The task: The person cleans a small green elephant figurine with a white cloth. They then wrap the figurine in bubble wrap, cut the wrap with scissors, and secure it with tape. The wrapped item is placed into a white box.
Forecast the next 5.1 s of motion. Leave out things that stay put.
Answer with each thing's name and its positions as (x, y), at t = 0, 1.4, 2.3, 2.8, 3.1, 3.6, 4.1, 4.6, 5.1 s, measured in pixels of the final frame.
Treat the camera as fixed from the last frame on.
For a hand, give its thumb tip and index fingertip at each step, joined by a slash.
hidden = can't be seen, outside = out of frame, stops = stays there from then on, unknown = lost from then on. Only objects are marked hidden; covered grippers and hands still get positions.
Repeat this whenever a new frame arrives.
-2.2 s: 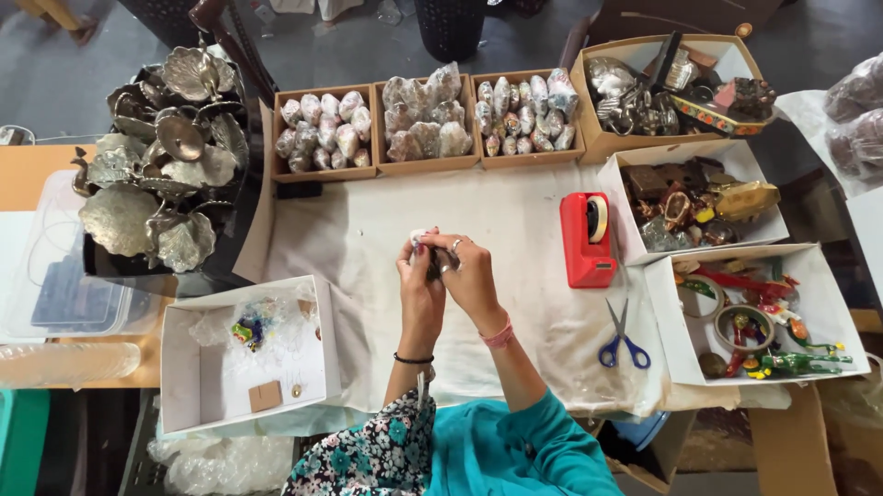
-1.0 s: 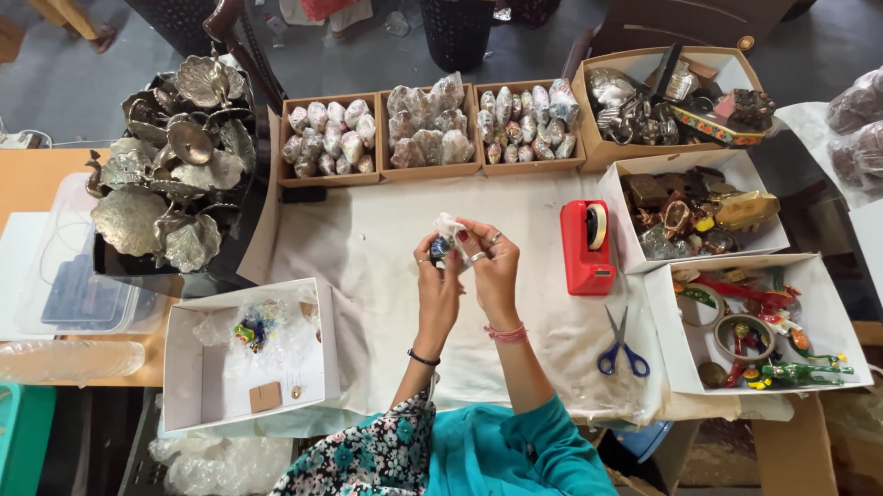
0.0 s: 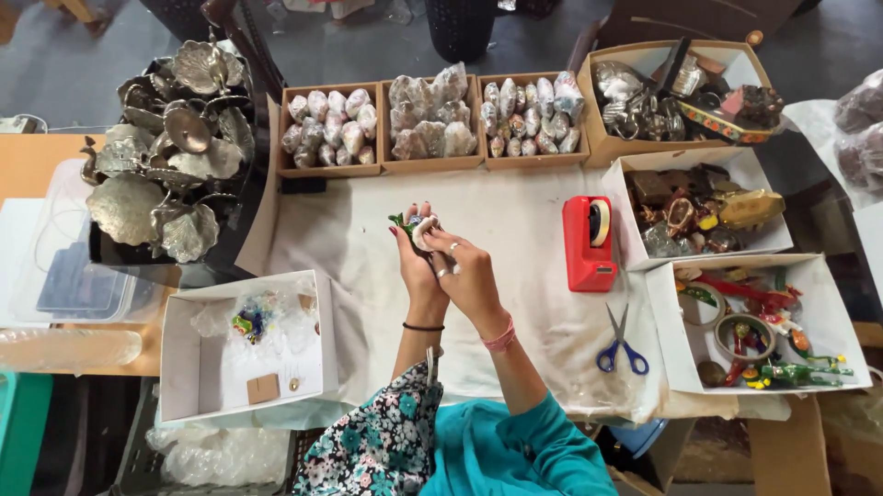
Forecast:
small green elephant figurine: (413, 230) (423, 252) (438, 256) (435, 250) (433, 247) (418, 244) (465, 262) (464, 263) (426, 251)
small white cleaning cloth: (426, 233) (437, 244) (435, 237) (445, 239) (442, 234) (459, 241) (484, 240) (483, 243) (447, 251)
left hand: (395, 232)/(418, 208) (409, 243)/(428, 226) (421, 246)/(431, 230) (423, 249)/(427, 234) (421, 247)/(423, 233) (401, 245)/(406, 230) (463, 263)/(463, 248) (464, 268)/(455, 252) (426, 250)/(420, 234)
right hand: (435, 253)/(427, 233) (441, 245)/(442, 238) (447, 250)/(438, 234) (457, 251)/(446, 233) (449, 247)/(439, 228) (472, 229)/(468, 215) (490, 226)/(480, 242) (488, 224)/(485, 229) (447, 253)/(442, 231)

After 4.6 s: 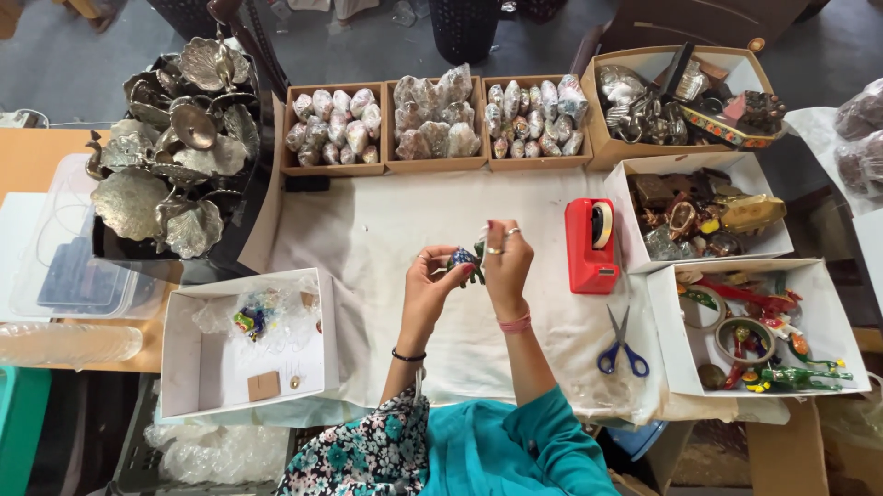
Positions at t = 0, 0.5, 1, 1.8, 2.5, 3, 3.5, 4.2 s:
small green elephant figurine: (466, 262) (428, 250) (427, 241) (443, 255) (437, 245) (429, 255) (439, 247) (433, 253)
small white cleaning cloth: (486, 242) (449, 250) (473, 240) (462, 247) (473, 233) (446, 254) (466, 240) (450, 242)
left hand: (466, 267)/(457, 251) (428, 249)/(422, 233) (414, 248)/(418, 232) (434, 255)/(434, 247) (434, 248)/(432, 231) (414, 246)/(431, 247) (436, 251)/(434, 232) (436, 254)/(430, 235)
right hand: (491, 224)/(487, 228) (449, 252)/(444, 230) (481, 238)/(478, 228) (459, 240)/(465, 232) (491, 228)/(488, 220) (441, 261)/(435, 242) (459, 237)/(472, 235) (455, 250)/(447, 236)

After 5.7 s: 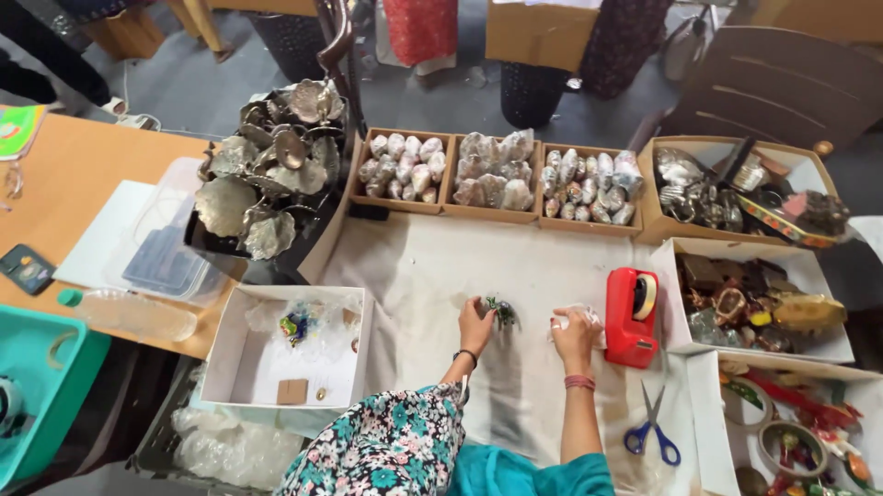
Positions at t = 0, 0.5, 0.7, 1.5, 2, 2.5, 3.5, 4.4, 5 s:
small green elephant figurine: (499, 311) (515, 298) stops
clear plastic wrap piece: (326, 339) (326, 339) (326, 339) (326, 339) (338, 336) (318, 349) (347, 344) (356, 342) (356, 342)
left hand: (494, 309)/(478, 296) (423, 400)/(423, 384) (364, 380)/(361, 368) (342, 337)/(337, 340) (343, 361)/(335, 360) (272, 364)/(262, 356) (232, 345)/(227, 333) (263, 427)/(258, 431) (212, 434)/(216, 428)
right hand: (555, 318)/(557, 312) (549, 338)/(556, 321) (544, 351)/(552, 332) (494, 382)/(505, 361) (351, 332)/(341, 301) (356, 327)/(356, 331) (345, 351)/(339, 340) (435, 396)/(433, 380) (428, 398)/(426, 383)

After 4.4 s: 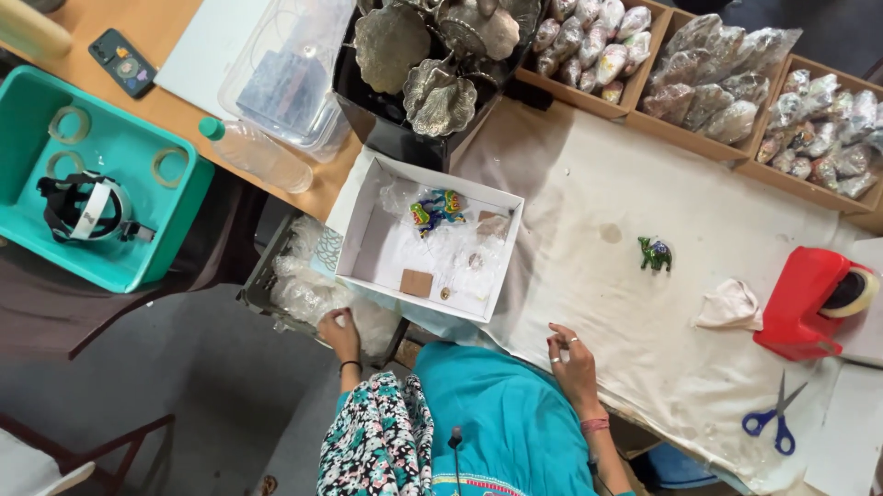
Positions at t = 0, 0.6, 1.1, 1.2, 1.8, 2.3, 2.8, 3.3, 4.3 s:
strip of clear bubble wrap: hidden (310, 299) (320, 325) (301, 327) (338, 328) (403, 353) (443, 357) (570, 334) (664, 330)
left hand: (347, 306)/(342, 309) (301, 303)/(303, 296) (322, 324)/(334, 331) (305, 328)/(317, 322) (347, 324)/(347, 318) (377, 378)/(387, 361) (365, 305)/(376, 300) (437, 335)/(427, 347) (636, 295)/(636, 285)
right hand: (550, 340)/(552, 324) (546, 343)/(547, 327) (541, 347)/(541, 331) (543, 346)/(544, 330) (500, 353)/(492, 338) (413, 345)/(399, 349) (486, 372)/(478, 372) (623, 349)/(624, 337) (713, 344)/(707, 340)

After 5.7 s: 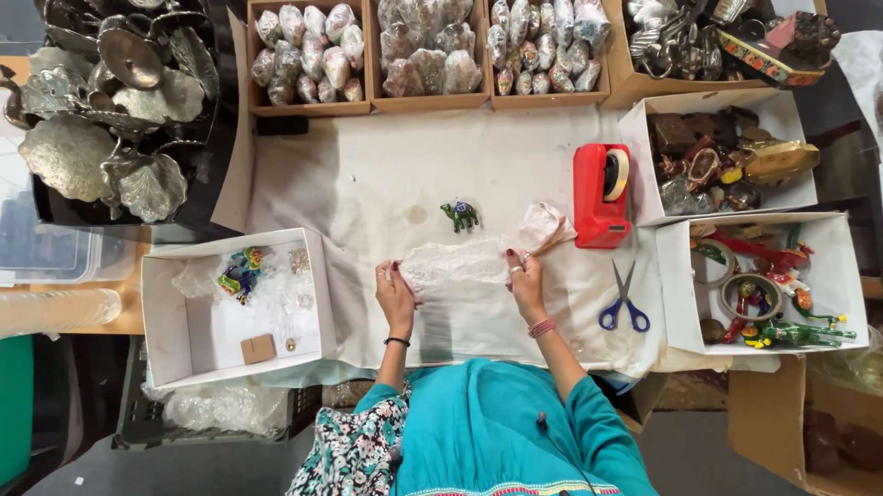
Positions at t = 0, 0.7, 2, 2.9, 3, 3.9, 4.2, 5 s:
strip of clear bubble wrap: (455, 265) (453, 270) (461, 273) (432, 258) (435, 259) (459, 257) stops
left hand: (394, 264)/(400, 264) (395, 268)/(388, 269) (476, 302)/(473, 275) (417, 260)/(443, 243) (420, 261)/(448, 246) (455, 286)/(445, 277) (453, 283)/(448, 271) (428, 269)/(436, 264)
right hand: (510, 253)/(503, 256) (507, 259)/(523, 269) (465, 248)/(466, 248) (464, 285)/(476, 266) (467, 276)/(493, 241) (479, 271)/(480, 267) (469, 279)/(474, 275) (479, 268)/(487, 271)

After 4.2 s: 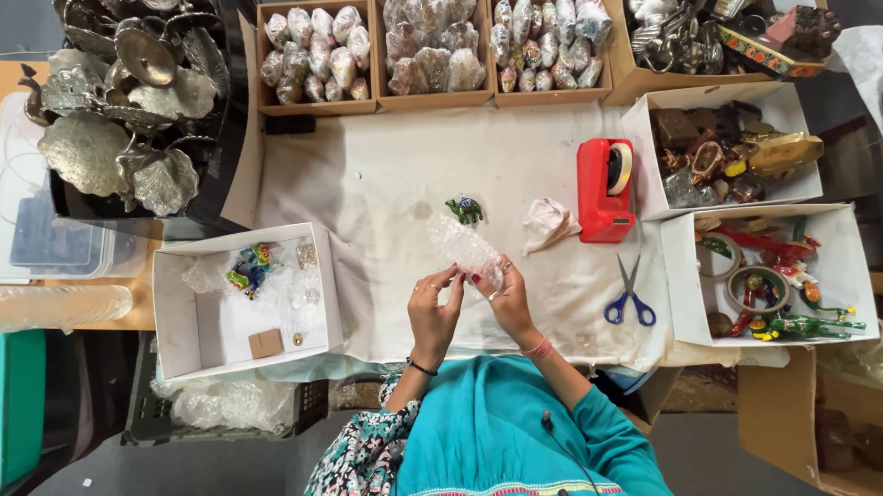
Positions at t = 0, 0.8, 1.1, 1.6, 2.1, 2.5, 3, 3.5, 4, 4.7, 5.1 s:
strip of clear bubble wrap: (466, 249) (470, 253) (465, 250) (469, 262) (468, 263) (465, 268) (459, 280) (459, 281) (457, 282) (378, 280) (383, 259)
left hand: (461, 280)/(456, 267) (437, 266)/(444, 262) (462, 273)/(452, 266) (445, 269)/(444, 268) (438, 266)/(434, 265) (413, 261)/(440, 259) (422, 260)/(451, 258) (427, 257)/(441, 254) (426, 256)/(435, 254) (378, 267)/(390, 264) (391, 265)/(403, 265)
right hand: (477, 276)/(482, 272) (486, 265)/(495, 268) (483, 269)/(490, 269) (481, 270)/(490, 273) (477, 273)/(485, 276) (477, 273)/(485, 276) (480, 273)/(478, 276) (493, 263)/(486, 268) (489, 266)/(481, 269) (528, 259)/(525, 250) (617, 296)/(619, 294)

